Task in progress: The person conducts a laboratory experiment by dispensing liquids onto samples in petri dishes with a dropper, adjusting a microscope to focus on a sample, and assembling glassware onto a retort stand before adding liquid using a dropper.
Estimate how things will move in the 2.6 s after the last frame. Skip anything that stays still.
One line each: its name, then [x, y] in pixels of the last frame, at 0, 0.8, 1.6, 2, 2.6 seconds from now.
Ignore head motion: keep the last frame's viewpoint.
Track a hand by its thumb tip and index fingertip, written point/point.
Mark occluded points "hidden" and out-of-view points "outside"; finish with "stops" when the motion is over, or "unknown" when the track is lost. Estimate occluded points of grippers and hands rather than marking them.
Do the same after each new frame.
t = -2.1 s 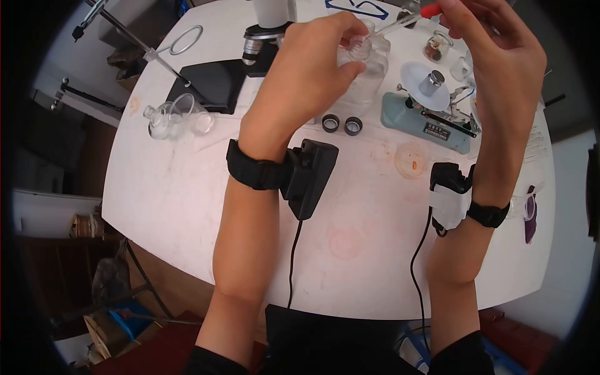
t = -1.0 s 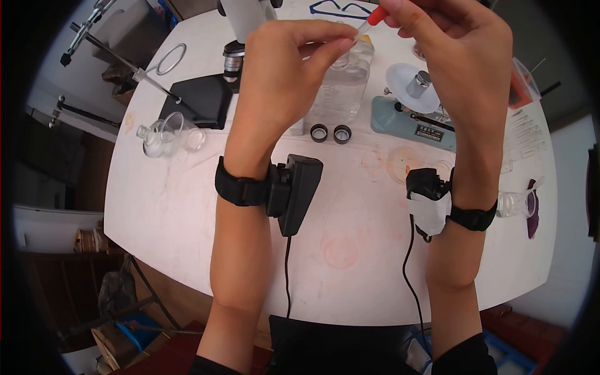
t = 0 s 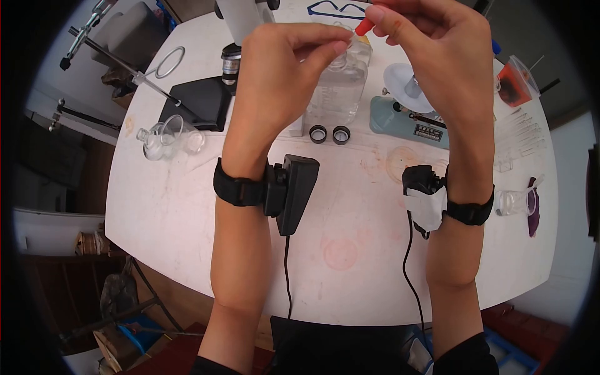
glass dropper with red bulb: [353, 38] [347, 44] [347, 46] stops
right hand: [378, 9]/[377, 2] [366, 17]/[368, 13] [365, 20]/[369, 19] [366, 22]/[368, 21] [360, 26]/[363, 23]

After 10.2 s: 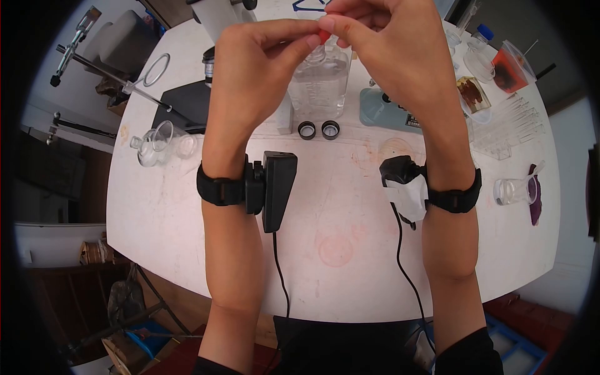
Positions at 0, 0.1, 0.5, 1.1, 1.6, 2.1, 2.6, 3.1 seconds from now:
glass dropper with red bulb: [320, 45] [320, 45] [320, 45] [319, 45] [319, 45] [319, 43] [323, 35] [327, 27]
left hand: [318, 39]/[322, 27] [318, 39]/[322, 27] [318, 38]/[323, 27] [319, 39]/[323, 27] [317, 39]/[321, 27] [316, 38]/[320, 27] [315, 34]/[321, 20] [310, 29]/[313, 16]

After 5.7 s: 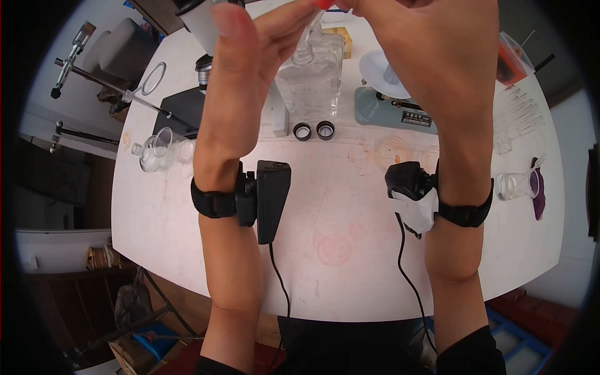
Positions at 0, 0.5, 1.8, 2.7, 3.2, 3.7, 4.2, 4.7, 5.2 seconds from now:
glass dropper with red bulb: [315, 19] [317, 17] hidden [319, 15] [319, 15] [406, 0] [573, 120] [573, 121] [567, 122]

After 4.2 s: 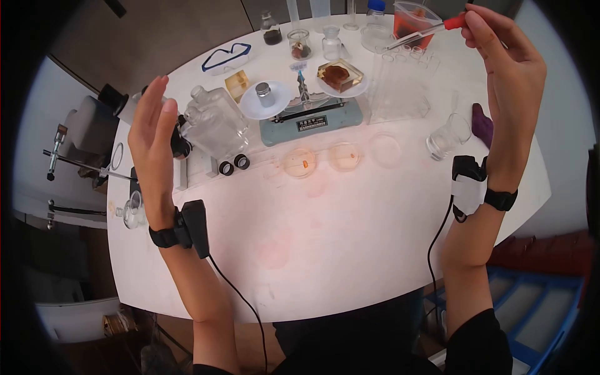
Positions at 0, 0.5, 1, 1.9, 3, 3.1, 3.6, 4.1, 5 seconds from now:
glass dropper with red bulb: [431, 31] [442, 33] [434, 39] [413, 48] [403, 62] stops
left hand: [168, 98]/[163, 79] [211, 107]/[185, 90] [216, 113]/[191, 94] [218, 113]/[193, 94] [218, 112]/[194, 94] stops
right hand: [470, 13]/[468, 8] [475, 15]/[473, 13] [459, 16]/[458, 14] [419, 22]/[424, 18] [407, 39]/[412, 36] [408, 38]/[412, 33] [406, 41]/[411, 37] [406, 44]/[409, 41] unknown

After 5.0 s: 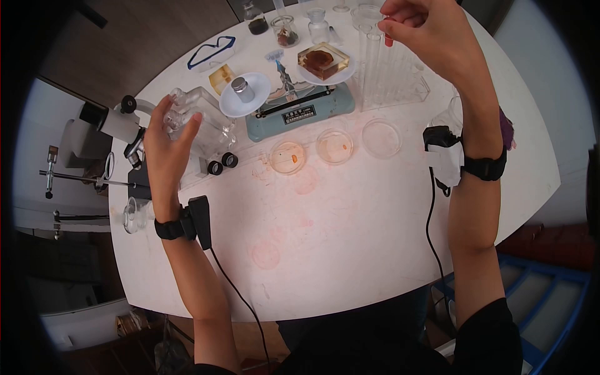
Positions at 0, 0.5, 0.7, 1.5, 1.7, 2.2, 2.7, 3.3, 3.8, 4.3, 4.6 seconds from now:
glass dropper with red bulb: [387, 50] [388, 50] [388, 50] [389, 51] [391, 50] [390, 42] [399, 25] [492, 79] [461, 116] [450, 110] [449, 113]

